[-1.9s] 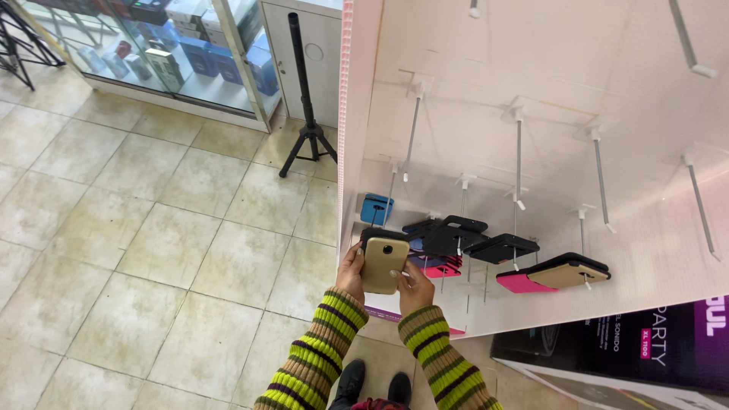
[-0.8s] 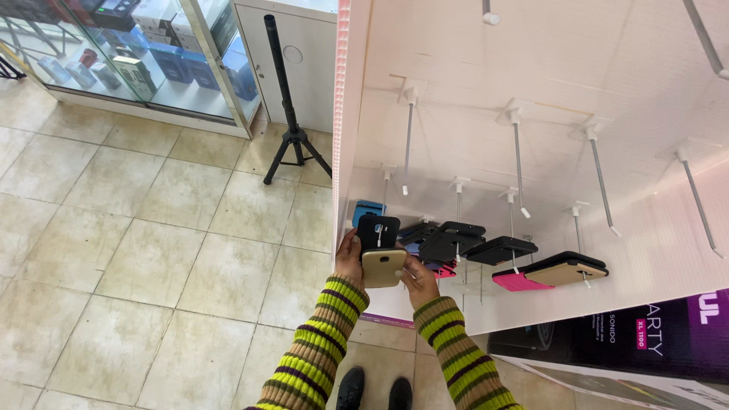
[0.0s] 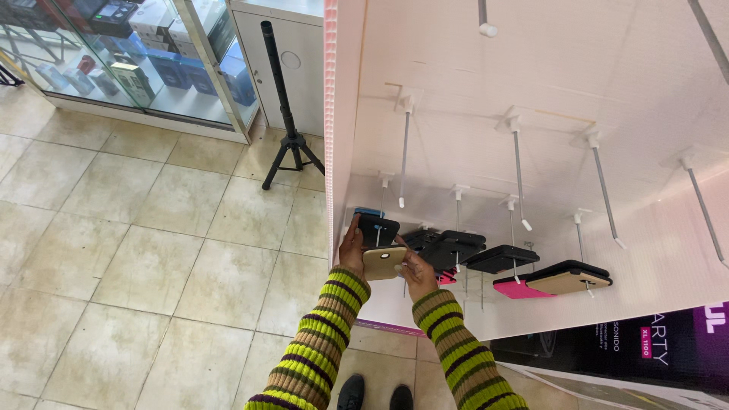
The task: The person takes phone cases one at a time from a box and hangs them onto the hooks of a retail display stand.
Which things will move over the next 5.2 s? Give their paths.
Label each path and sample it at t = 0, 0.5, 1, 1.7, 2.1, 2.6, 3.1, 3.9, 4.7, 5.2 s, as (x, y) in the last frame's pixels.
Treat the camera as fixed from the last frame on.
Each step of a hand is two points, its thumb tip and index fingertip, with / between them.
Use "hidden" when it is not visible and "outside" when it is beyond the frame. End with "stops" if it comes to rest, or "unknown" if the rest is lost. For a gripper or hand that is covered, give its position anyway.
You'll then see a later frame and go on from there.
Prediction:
gold phone case: (384, 263) (380, 275) (377, 253) (378, 240) stops
left hand: (361, 233)/(359, 215) (353, 285)/(358, 263) (358, 261)/(355, 238) (352, 237)/(356, 224) (354, 239)/(358, 229) (363, 278)/(372, 273) outside outside outside outside
right hand: (395, 266)/(393, 255) (396, 276)/(395, 263) (387, 277)/(396, 248) (380, 256)/(399, 229) (378, 261)/(400, 229) (381, 325)/(387, 292) outside outside outside outside

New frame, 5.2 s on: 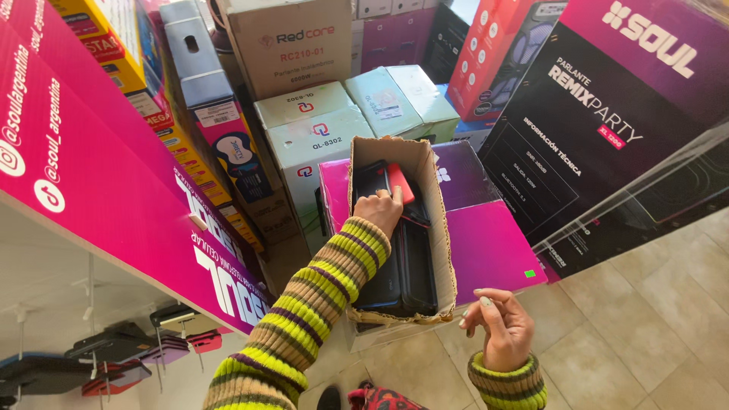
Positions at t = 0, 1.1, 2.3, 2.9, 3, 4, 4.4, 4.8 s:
colorful smiley-pattern phone case: (370, 184) (371, 236) outside outside outside outside outside outside
red phone case: (400, 184) (427, 252) (241, 393) outside outside outside outside outside
left hand: (380, 204)/(393, 188) (339, 277)/(325, 256) outside outside outside outside outside outside
right hand: (484, 301)/(475, 296) (436, 280)/(447, 252) outside outside outside outside outside outside

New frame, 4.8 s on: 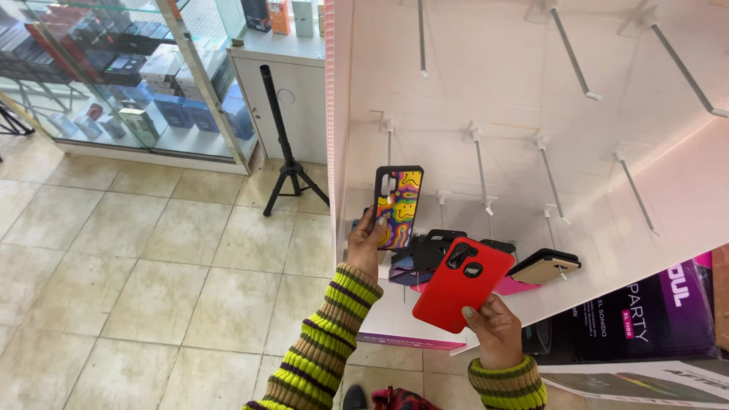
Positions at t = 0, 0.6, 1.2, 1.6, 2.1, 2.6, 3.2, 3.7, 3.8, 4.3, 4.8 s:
colorful smiley-pattern phone case: (396, 207) (385, 178) stops
red phone case: (462, 285) (437, 273) (403, 239) (399, 214) (394, 206) (395, 206) (382, 204) stops
left hand: (384, 221)/(378, 205) (367, 210)/(356, 191) (390, 271)/(371, 238) (395, 251)/(374, 217) (394, 242)/(367, 206) (395, 245)/(366, 208) (417, 335)/(425, 328) (493, 403)/(500, 404) outside outside (728, 406)/outside
right hand: (465, 309)/(469, 291) (444, 298)/(445, 279) (410, 257)/(411, 238) (402, 231)/(409, 212) (398, 222)/(402, 204) (396, 234)/(406, 210) (458, 326)/(454, 313) outside outside outside outside

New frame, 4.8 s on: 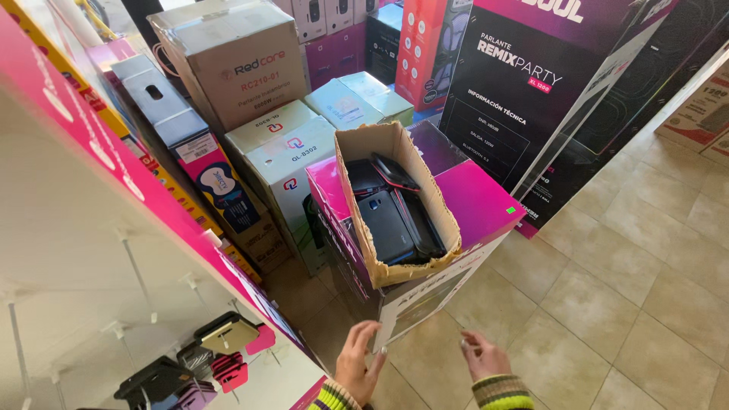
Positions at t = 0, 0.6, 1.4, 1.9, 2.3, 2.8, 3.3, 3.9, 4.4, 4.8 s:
matte black phone case: (394, 171) (393, 174) (388, 179) (383, 204) (405, 192) (339, 250) (235, 369) outside outside outside
hot pink phone case with black lining: (394, 174) (393, 178) (389, 183) (389, 208) (384, 211) (352, 253) (268, 347) outside outside (173, 406)
left hand: (386, 348)/(384, 325) (427, 231)/(426, 223) (403, 211)/(392, 199) (381, 202)/(407, 187) (428, 225)/(363, 198) (342, 286)/(317, 259) outside/(222, 402) outside outside outside
right hand: (461, 342)/(461, 336) (417, 185)/(415, 185) (412, 191)/(411, 190) (430, 219)/(426, 228) (429, 245)/(417, 205) (376, 264)/(359, 227) (273, 378)/(262, 332) outside outside outside

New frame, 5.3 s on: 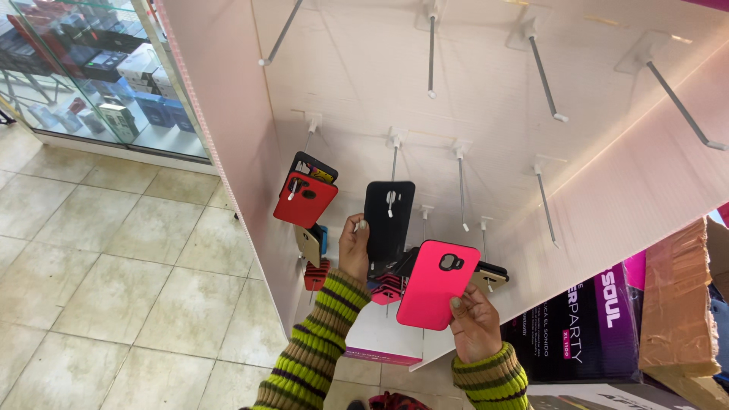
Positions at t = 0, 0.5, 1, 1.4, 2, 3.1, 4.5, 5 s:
matte black phone case: (387, 221) (392, 189) (387, 185) stops
hot pink phone case with black lining: (437, 285) (409, 270) (395, 238) (392, 221) (394, 215) (381, 220) stops
left hand: (364, 221)/(370, 220) (366, 198)/(369, 187) (350, 245)/(361, 218) (361, 236)/(363, 208) (362, 215)/(366, 189) (424, 356)/(429, 362) outside outside
right hand: (453, 299)/(454, 280) (426, 281)/(428, 263) (410, 247)/(409, 234) (403, 224)/(405, 215) (399, 221)/(403, 201) (478, 364)/(475, 357) outside (728, 398)/outside

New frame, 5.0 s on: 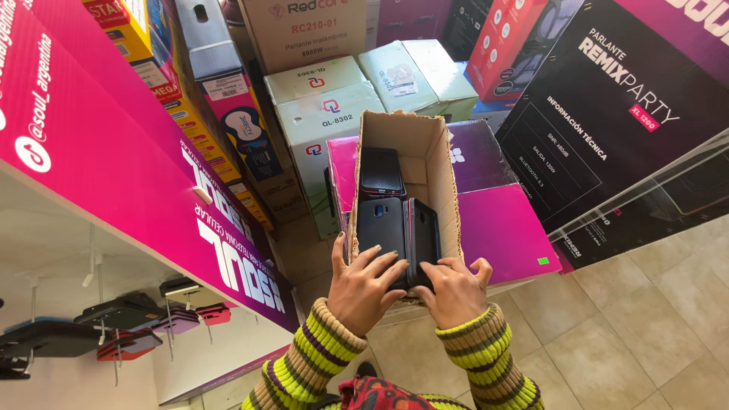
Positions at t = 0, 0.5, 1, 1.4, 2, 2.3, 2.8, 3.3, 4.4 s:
hot pink phone case with black lining: (380, 171) (380, 171) (377, 159) (404, 189) (403, 240) (332, 278) (101, 398) outside outside
glossy black phone case with large cutout: hidden hidden (381, 168) (409, 194) (414, 239) (406, 242) (265, 313) (202, 350) outside
left hand: (403, 291)/(404, 262) (405, 293)/(413, 264) (403, 293)/(413, 262) (388, 238)/(387, 216) (385, 259)/(373, 222) (326, 298)/(317, 257) (177, 366)/(194, 359) outside outside
right hand: (418, 288)/(423, 264) (397, 182)/(412, 182) (396, 155)/(409, 165) (434, 204)/(429, 181) (445, 259)/(420, 238) (417, 265)/(394, 240) (268, 332)/(240, 359) (116, 380)/(79, 398) outside

